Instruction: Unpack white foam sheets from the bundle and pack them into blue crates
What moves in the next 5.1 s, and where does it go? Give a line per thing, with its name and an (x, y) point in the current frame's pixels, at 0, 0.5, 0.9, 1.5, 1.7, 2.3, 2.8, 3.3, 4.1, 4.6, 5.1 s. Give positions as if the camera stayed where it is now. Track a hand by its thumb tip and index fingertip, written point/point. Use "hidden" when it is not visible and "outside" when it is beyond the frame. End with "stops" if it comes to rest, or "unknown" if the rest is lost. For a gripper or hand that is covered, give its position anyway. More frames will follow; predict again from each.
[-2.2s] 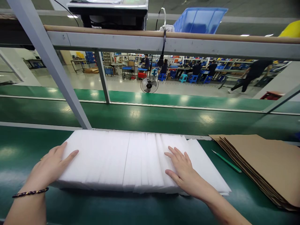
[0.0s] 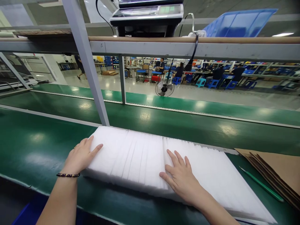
long stack of white foam sheets: (166, 167) (168, 168) (169, 167) (167, 166) (165, 166) (164, 166) (163, 165) (160, 166) (160, 166) (158, 165) (155, 162)
right hand: (161, 171)/(167, 176) (158, 169)/(161, 169) (160, 169)/(160, 158) (150, 166)/(157, 169) (155, 167)/(157, 158) (146, 165)/(152, 162) (138, 165)/(146, 164) (139, 163)/(143, 160) (129, 163)/(137, 160) (126, 162)/(133, 164) (126, 162)/(129, 161)

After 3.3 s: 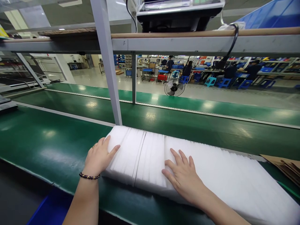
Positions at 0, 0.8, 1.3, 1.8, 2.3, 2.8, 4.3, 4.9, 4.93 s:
long stack of white foam sheets: (190, 174) (189, 174) (187, 172) (183, 169) (179, 167) (175, 163) (171, 161) stops
left hand: (117, 145)/(109, 137) (117, 145)/(110, 136) (117, 145)/(110, 136) (117, 145)/(110, 136) (117, 145)/(110, 136) (117, 145)/(110, 135) (118, 145)/(110, 135) (124, 151)/(111, 134) (125, 152)/(111, 134)
right hand: (164, 169)/(165, 165) (154, 169)/(159, 165) (151, 167)/(155, 169) (150, 167)/(151, 165) (149, 167)/(149, 161) (143, 164)/(146, 156) (131, 159)/(133, 158) (131, 159)/(132, 148) (131, 160)/(131, 150)

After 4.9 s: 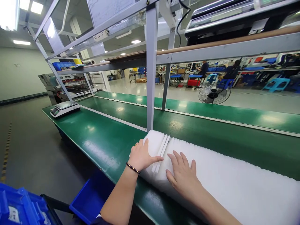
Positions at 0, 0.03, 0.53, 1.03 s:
long stack of white foam sheets: (225, 184) (226, 184) (231, 185) (281, 217)
small batch of white foam sheets: (153, 149) (153, 149) (155, 140) (164, 130)
left hand: (163, 158)/(147, 139) (163, 159)/(148, 139) (157, 143)/(152, 126) (166, 128)/(162, 119)
right hand: (169, 168)/(168, 157) (169, 169)/(167, 159) (161, 184)/(166, 167) (163, 188)/(167, 169)

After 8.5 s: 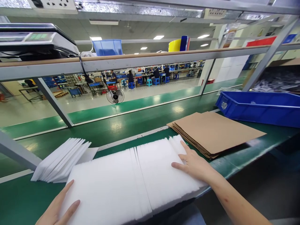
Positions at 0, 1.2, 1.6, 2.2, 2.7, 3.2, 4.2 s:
long stack of white foam sheets: (134, 181) (135, 181) (137, 182) (135, 180) (136, 180) (137, 180) (140, 177)
right hand: (173, 163)/(181, 166) (174, 162)/(181, 162) (178, 162)/(181, 154) (170, 153)/(160, 143) (156, 156)/(164, 159) (158, 154)/(168, 157) (150, 157)/(159, 163)

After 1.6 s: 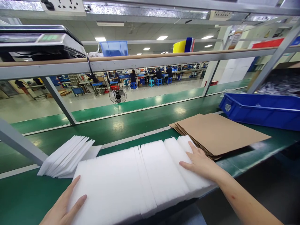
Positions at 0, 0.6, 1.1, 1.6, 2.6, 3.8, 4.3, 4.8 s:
long stack of white foam sheets: (140, 180) (138, 178) (139, 178) (140, 178) (143, 176) (144, 175) stops
right hand: (181, 162)/(184, 155) (173, 153)/(163, 143) (159, 156)/(167, 159) (161, 154)/(170, 157) (154, 157)/(162, 162) (156, 159)/(153, 157) (142, 168)/(150, 164) (148, 165)/(156, 160)

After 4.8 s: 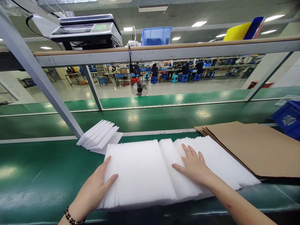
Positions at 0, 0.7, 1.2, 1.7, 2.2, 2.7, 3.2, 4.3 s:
long stack of white foam sheets: (170, 171) (173, 169) (174, 169) (174, 170) (177, 168) (176, 168) (177, 168) (172, 167)
right hand: (173, 163)/(180, 160) (157, 164)/(167, 169) (160, 165)/(169, 170) (162, 164)/(173, 173) (164, 164)/(159, 159) (144, 166)/(153, 164) (151, 166)/(158, 161) (137, 167)/(146, 165)

